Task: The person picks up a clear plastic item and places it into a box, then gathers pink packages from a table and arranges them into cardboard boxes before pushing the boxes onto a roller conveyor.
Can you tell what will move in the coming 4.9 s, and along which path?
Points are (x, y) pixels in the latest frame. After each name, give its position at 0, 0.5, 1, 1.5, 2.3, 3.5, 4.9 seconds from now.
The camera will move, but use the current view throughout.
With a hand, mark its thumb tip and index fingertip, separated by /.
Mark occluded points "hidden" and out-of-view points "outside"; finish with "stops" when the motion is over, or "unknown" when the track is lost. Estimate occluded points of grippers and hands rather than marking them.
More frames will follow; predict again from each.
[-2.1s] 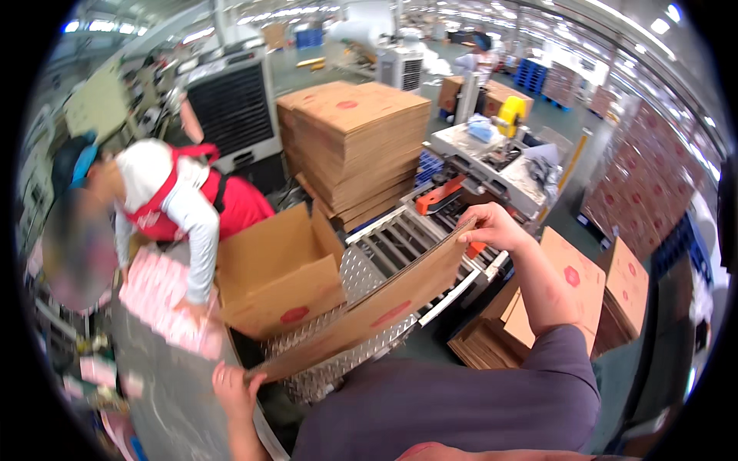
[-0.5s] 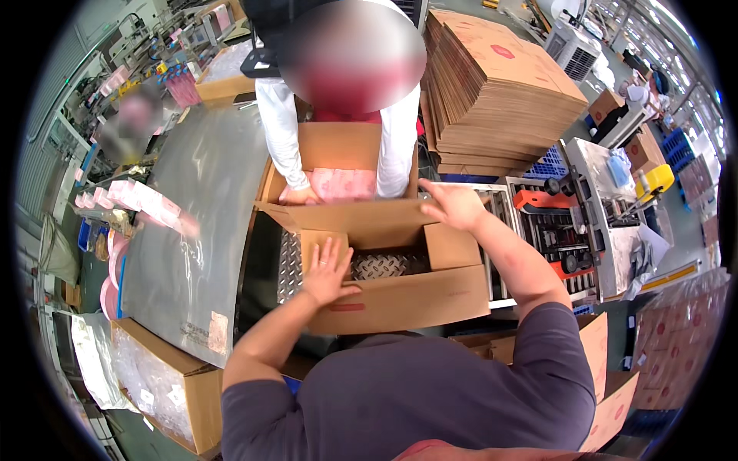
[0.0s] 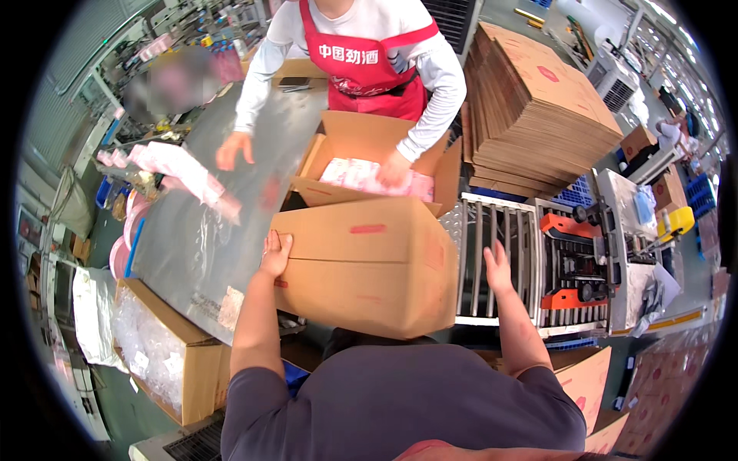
brown cardboard box: (367, 265) (397, 255) (393, 275) (392, 274) (380, 257) (388, 255) (383, 259)
small clear plastic item: hidden hidden hidden hidden hidden (166, 367) (163, 342)
left hand: (299, 242)/(280, 234) (305, 234)/(322, 245) (323, 250)/(318, 226) (307, 250)/(321, 265) (171, 334)/(168, 335) (163, 363)/(164, 364) (157, 340)/(158, 341)
right hand: (483, 255)/(492, 245) (411, 280)/(405, 273) (466, 284)/(489, 279) (488, 289)/(484, 296) (452, 290)/(458, 259) (457, 289)/(454, 268) (458, 295)/(461, 275)

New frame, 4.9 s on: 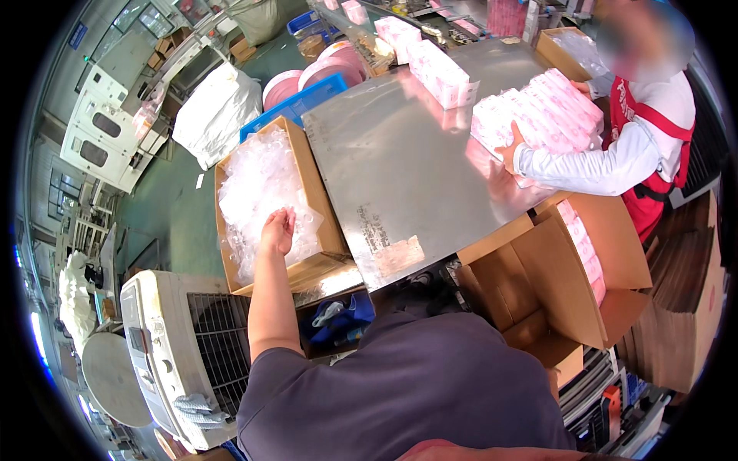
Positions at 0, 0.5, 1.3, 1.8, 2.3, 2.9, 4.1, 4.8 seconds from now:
brown cardboard box: (517, 302) (513, 307) (533, 301) (545, 278) stops
small clear plastic item: (288, 214) (529, 297) hidden hidden hidden hidden hidden hidden
pink tissue package: (438, 74) (438, 74) (438, 74) (486, 137) (528, 152) (527, 150) (527, 180) (575, 261)
pink tissue package: (398, 37) (398, 37) (398, 37) (428, 77) (491, 140) (496, 138) (496, 162) (527, 222)
pink tissue package: hidden (400, 25) (400, 25) (400, 25) (427, 52) (467, 131) (467, 154) (491, 179)
pink tissue package: hidden hidden (383, 9) (383, 9) (383, 9) (410, 44) (436, 111) (470, 137)
pink tissue package: hidden hidden hidden outside outside outside (416, 73) (450, 104)
left hand: (283, 209)/(284, 209) (519, 284)/(516, 281) (307, 202)/(293, 193) (454, 86)/(446, 75) (488, 83)/(479, 68) (447, 65)/(438, 62) (408, 135)/(413, 120) (427, 106)/(441, 111)
right hand: (531, 382)/(546, 370) (527, 368)/(549, 369) (532, 338)/(547, 329) (492, 164)/(508, 133) (500, 151)/(525, 136) (500, 146)/(524, 132) (522, 175)/(541, 169) (587, 229)/(578, 230)

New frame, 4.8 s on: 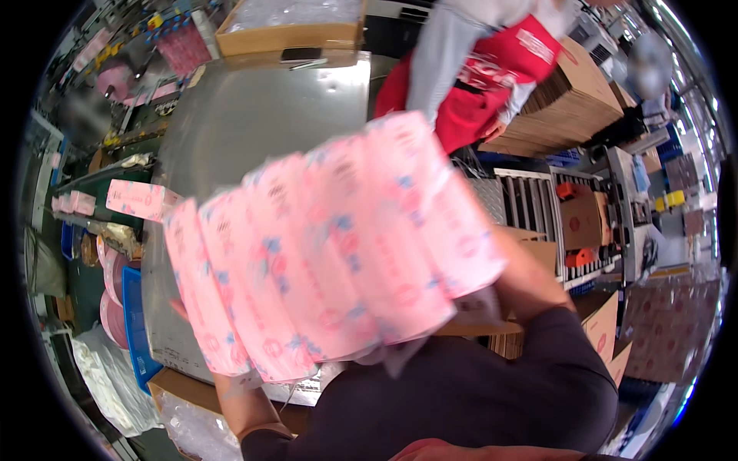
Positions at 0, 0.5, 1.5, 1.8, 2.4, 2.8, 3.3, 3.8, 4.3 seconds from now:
pink tissue package: (444, 202) (522, 279) (476, 265) hidden hidden hidden hidden hidden hidden
pink tissue package: (375, 236) (490, 276) (447, 266) hidden hidden hidden hidden hidden hidden
pink tissue package: (309, 259) (453, 273) (422, 267) hidden hidden hidden hidden hidden hidden
pink tissue package: (254, 282) (423, 272) (401, 269) hidden hidden hidden hidden hidden hidden
pink tissue package: (205, 288) (391, 268) (381, 271) hidden hidden hidden hidden hidden hidden
pink tissue package: (138, 199) (138, 199) (138, 199) (221, 220) (295, 206) (273, 216) (309, 225) (318, 224) (326, 222)
pink tissue package: (82, 203) (82, 203) (82, 203) (82, 203) (184, 242) (142, 329) (198, 301) (224, 303) (258, 305)
pink tissue package: hidden hidden (82, 223) (82, 223) (82, 223) (137, 220) (259, 263) (269, 259) (263, 256)
pink tissue package: hidden hidden hidden (35, 253) (35, 253) (35, 253) (35, 253) (127, 220) (207, 301)
left hand: (195, 282)/(207, 259) (385, 249)/(388, 249) (296, 205)/(283, 190) (268, 206)/(253, 197) (283, 223)/(267, 202) (179, 181)/(162, 183) (333, 318)/(308, 273) (196, 188)/(180, 186) (268, 314)/(247, 293)
right hand: (433, 188)/(424, 190) (525, 260)/(524, 264) (434, 290)/(428, 267) (360, 249)/(351, 218) (306, 236)/(296, 197) (295, 241)/(285, 210) (321, 264)/(308, 228) unknown

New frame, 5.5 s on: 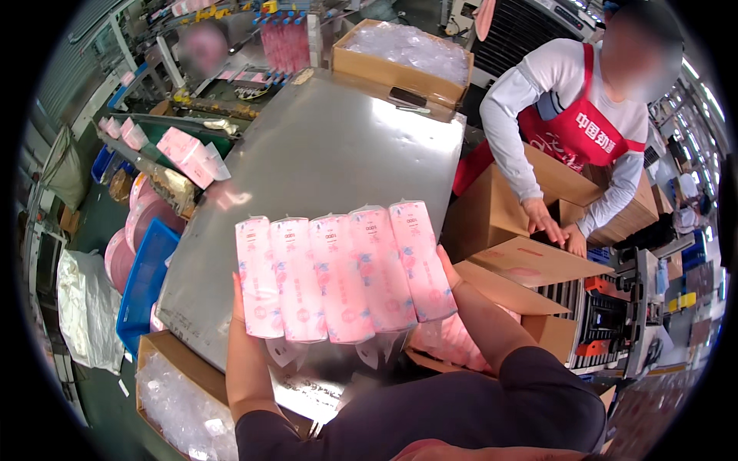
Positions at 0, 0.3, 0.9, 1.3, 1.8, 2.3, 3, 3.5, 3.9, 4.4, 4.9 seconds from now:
brown cardboard box: (490, 323) (490, 323) (490, 323) (490, 323) (490, 323) (490, 323) (510, 333) (511, 334) (511, 339) (513, 337) (520, 336)
pink tissue package: (422, 260) (440, 280) (541, 357) (543, 352) (538, 346) (535, 345) (538, 346) hidden hidden hidden hidden
pink tissue package: (382, 269) (393, 290) (507, 342) (513, 341) (508, 337) (503, 335) (503, 325) (503, 325) hidden hidden hidden
pink tissue package: (340, 278) (344, 300) (478, 331) (492, 334) (491, 334) (489, 332) (496, 324) (496, 324) hidden hidden hidden
pink tissue package: (299, 279) (326, 310) (496, 338) (512, 342) (501, 336) (492, 335) (502, 328) (502, 328) hidden hidden hidden
pink tissue package: (258, 278) (264, 305) (459, 324) (487, 334) (477, 327) (469, 328) (473, 329) hidden hidden hidden hidden
left hand: (235, 275)/(257, 264) (238, 298)/(269, 279) (437, 285)/(429, 289) (465, 349)/(458, 311) (457, 359)/(474, 335) (455, 353)/(473, 329) (477, 329)/(468, 299) (470, 347)/(474, 313) (465, 323)/(445, 292) (457, 314)/(445, 295) (461, 314)/(448, 297)
right hand: (428, 248)/(408, 250) (434, 255)/(411, 257) (550, 329)/(543, 331) (547, 340)/(544, 339) (518, 368)/(514, 347) (514, 367)/(510, 349) (554, 345)/(564, 331) (532, 328)/(533, 316) (530, 340)/(546, 326) (512, 351)/(530, 334) (513, 355)/(531, 338)

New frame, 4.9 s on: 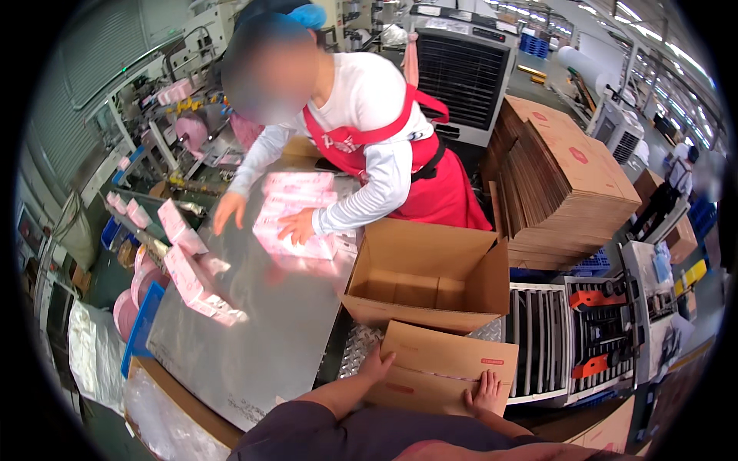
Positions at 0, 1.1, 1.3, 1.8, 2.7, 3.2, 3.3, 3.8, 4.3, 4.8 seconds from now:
brown cardboard box: (444, 371) (500, 365) (562, 341) (633, 319) (626, 352) (626, 352) (626, 352) hidden hidden hidden
brown cardboard box: hidden (607, 440) (607, 440) (607, 440) (607, 440) (612, 434) (614, 432) (441, 393) (438, 388) (465, 356)
left hand: (393, 355)/(381, 340) (412, 370)/(397, 361) (482, 352)/(467, 344) (540, 345)/(531, 344) (414, 399)/(409, 388) (413, 380)/(417, 356) (419, 386)/(426, 354) (378, 392)/(364, 384) (396, 418)/(388, 409) (440, 412)/(439, 402)
right hand: (466, 393)/(487, 373) (498, 374)/(510, 354) (527, 356)/(537, 338) (589, 339)/(598, 330) (538, 458)/(551, 450) unknown

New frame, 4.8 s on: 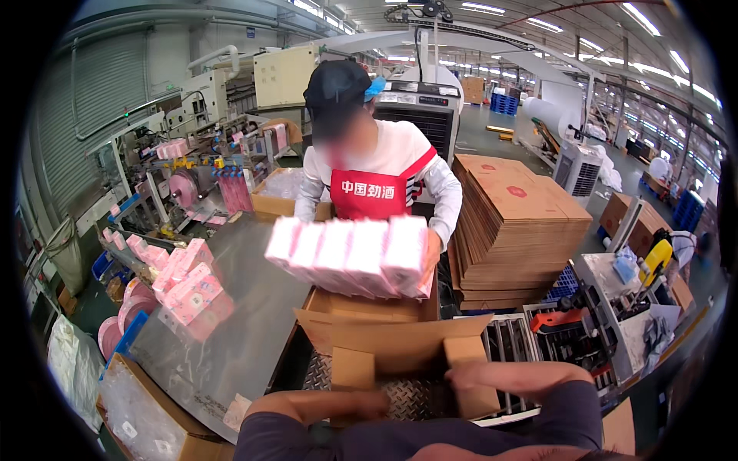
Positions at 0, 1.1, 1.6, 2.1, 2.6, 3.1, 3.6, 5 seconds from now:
brown cardboard box: (409, 369) (378, 372) (403, 369) (396, 384) (395, 376) (367, 382) (372, 381) (373, 377)
left hand: (385, 417)/(385, 409) (304, 356)/(289, 355) (330, 355)/(342, 360) (326, 367)/(324, 346) (317, 368)/(313, 372) (156, 407)/(147, 409) (184, 435)/(180, 437) (329, 394)/(330, 372)
right hand: (454, 380)/(448, 375) (468, 377)/(462, 384) (347, 384)/(346, 375) (491, 392)/(507, 387) (484, 383)/(487, 390) (420, 402)/(451, 384) (426, 400)/(451, 377) (431, 397)/(438, 384)

